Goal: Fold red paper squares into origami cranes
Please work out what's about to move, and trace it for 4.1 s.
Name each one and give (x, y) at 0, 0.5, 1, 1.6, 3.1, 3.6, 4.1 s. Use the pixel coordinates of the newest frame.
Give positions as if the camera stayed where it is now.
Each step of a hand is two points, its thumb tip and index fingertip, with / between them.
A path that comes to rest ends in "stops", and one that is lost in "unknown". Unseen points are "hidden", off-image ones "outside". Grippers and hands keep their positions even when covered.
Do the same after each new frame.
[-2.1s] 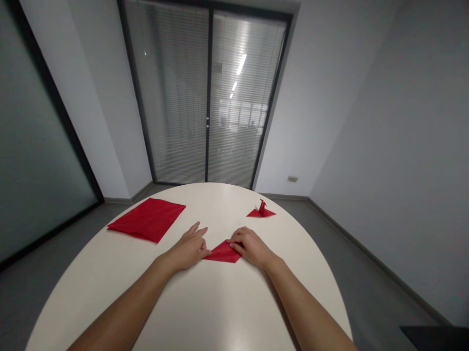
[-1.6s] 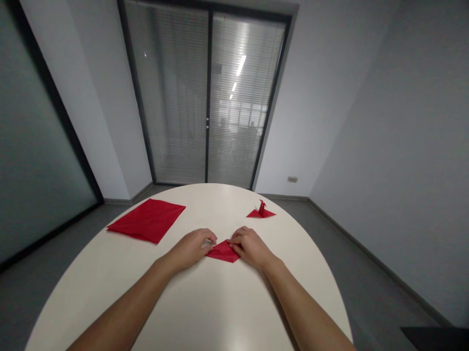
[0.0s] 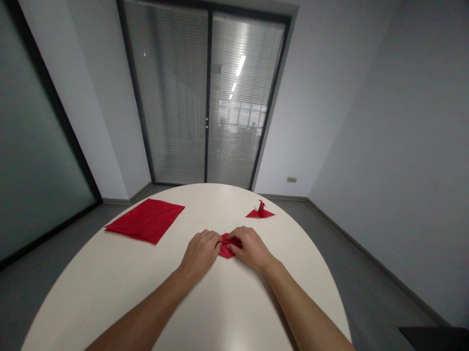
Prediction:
partly folded red origami paper: (226, 246) (227, 236) (231, 240) (229, 245) (226, 245) (223, 243) (222, 244)
left hand: (218, 242)/(220, 246) (216, 237)/(220, 237) (223, 243)/(224, 247) (222, 248)/(223, 249) (215, 249)/(221, 248) (211, 241)/(212, 237) (212, 244)/(217, 243)
right hand: (232, 245)/(228, 242) (234, 232)/(234, 222) (234, 242)/(238, 239) (241, 249)/(235, 247) (236, 251)/(229, 257) (228, 249)/(223, 254) (230, 246)/(224, 231)

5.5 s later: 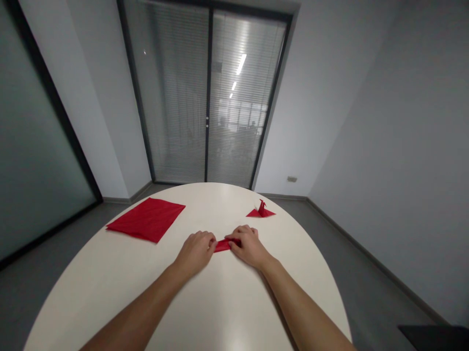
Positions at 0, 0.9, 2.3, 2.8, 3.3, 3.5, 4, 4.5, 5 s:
left hand: (214, 241)/(215, 245) (213, 255)/(217, 256) (216, 254)/(218, 254) (215, 242)/(216, 246) (217, 241)/(217, 244) (217, 241)/(218, 244) (218, 243)/(220, 245) stops
right hand: (231, 243)/(225, 239) (233, 246)/(220, 244) (235, 240)/(230, 243) (235, 239)/(232, 243) (235, 240)/(228, 240) (235, 241)/(228, 240) (239, 248)/(234, 248) (235, 245)/(231, 243) (233, 243)/(228, 240)

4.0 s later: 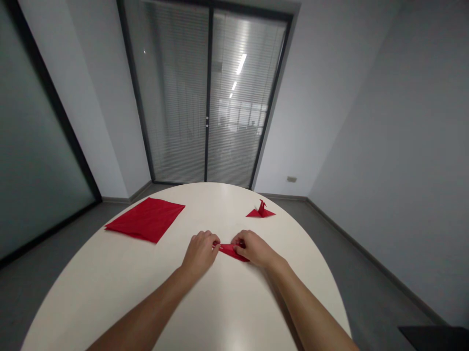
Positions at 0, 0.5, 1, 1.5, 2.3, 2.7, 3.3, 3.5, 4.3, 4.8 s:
partly folded red origami paper: (230, 251) (227, 247) (228, 247) (235, 225) (226, 234) (222, 232) (220, 239) (221, 243) (224, 243) (228, 243)
left hand: (217, 243)/(219, 246) (219, 243)/(222, 246) (220, 244)/(222, 247) (221, 234)/(222, 236) (226, 235)/(223, 238) (223, 231)/(219, 238) (215, 238)/(211, 226) (215, 242)/(214, 233) (222, 251)/(224, 240) (224, 254)/(230, 251)
right hand: (239, 249)/(234, 248) (235, 245)/(231, 244) (232, 244)/(228, 241) (229, 230)/(243, 213) (226, 235)/(229, 237) (222, 248)/(223, 238) (226, 262)/(228, 238) (227, 264)/(226, 241) (229, 261)/(223, 246) (234, 245)/(231, 228)

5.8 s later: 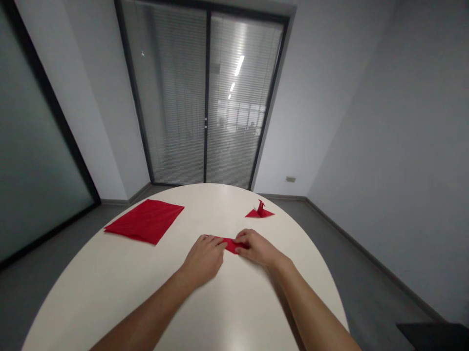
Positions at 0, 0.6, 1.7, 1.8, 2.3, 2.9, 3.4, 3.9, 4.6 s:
left hand: (222, 252)/(228, 248) (218, 259)/(228, 251) (219, 244)/(222, 238) (219, 244)/(222, 235) (217, 242)/(219, 231) (219, 248)/(224, 250) (222, 254)/(225, 251) (223, 258)/(227, 255) (229, 259)/(226, 245)
right hand: (237, 250)/(232, 248) (242, 258)/(227, 252) (232, 242)/(231, 247) (231, 241)/(231, 246) (230, 241)/(230, 247) (230, 239)/(229, 246) (229, 240)/(229, 240) (231, 245)/(225, 246) (231, 246)/(224, 242)

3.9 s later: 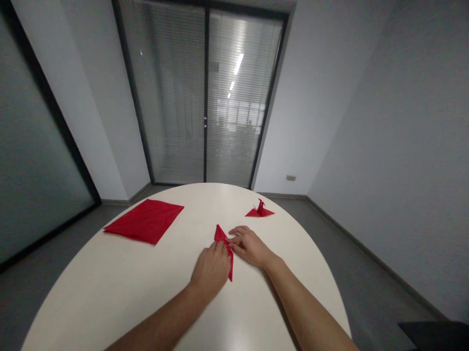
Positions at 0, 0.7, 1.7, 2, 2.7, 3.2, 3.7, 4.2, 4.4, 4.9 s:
partly folded red origami paper: (226, 249) (223, 242) (221, 239) (224, 240) (227, 245) (227, 247) (227, 248) (230, 252) stops
left hand: (223, 257)/(227, 255) (229, 259)/(226, 244) (228, 259)/(222, 242) (226, 259)/(226, 246) (221, 248)/(222, 245) (221, 247)/(221, 244) (224, 248)/(225, 246) (225, 247)/(229, 249) stops
right hand: (231, 245)/(225, 245) (231, 245)/(224, 241) (231, 248)/(217, 239) (230, 248)/(221, 245) (230, 245)/(226, 238) (232, 241)/(229, 242) (233, 243)/(229, 244) (231, 245)/(231, 246) (231, 247)/(235, 250) (235, 237)/(236, 248)

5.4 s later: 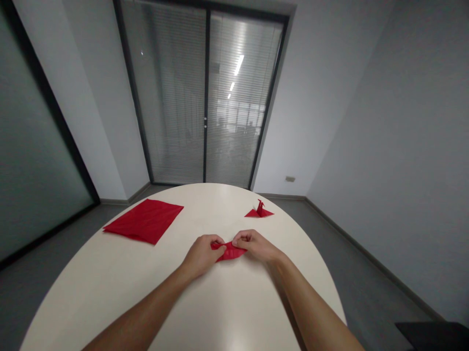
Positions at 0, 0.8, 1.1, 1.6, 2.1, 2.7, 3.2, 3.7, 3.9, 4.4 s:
partly folded red origami paper: (229, 252) (222, 242) (224, 241) (225, 229) (223, 239) stops
left hand: (224, 247)/(227, 250) (225, 235)/(220, 238) (223, 235)/(221, 238) (219, 234)/(222, 231) (221, 244)/(221, 250) (218, 242)/(217, 248) (217, 244)/(221, 239) (215, 250)/(224, 245) (225, 258)/(225, 241) (221, 259)/(227, 241)
right hand: (231, 243)/(232, 247) (229, 238)/(228, 230) (227, 237)/(228, 233) (228, 235)/(229, 234) (229, 246)/(227, 246) (227, 246)/(225, 247) (226, 247)/(220, 238) stops

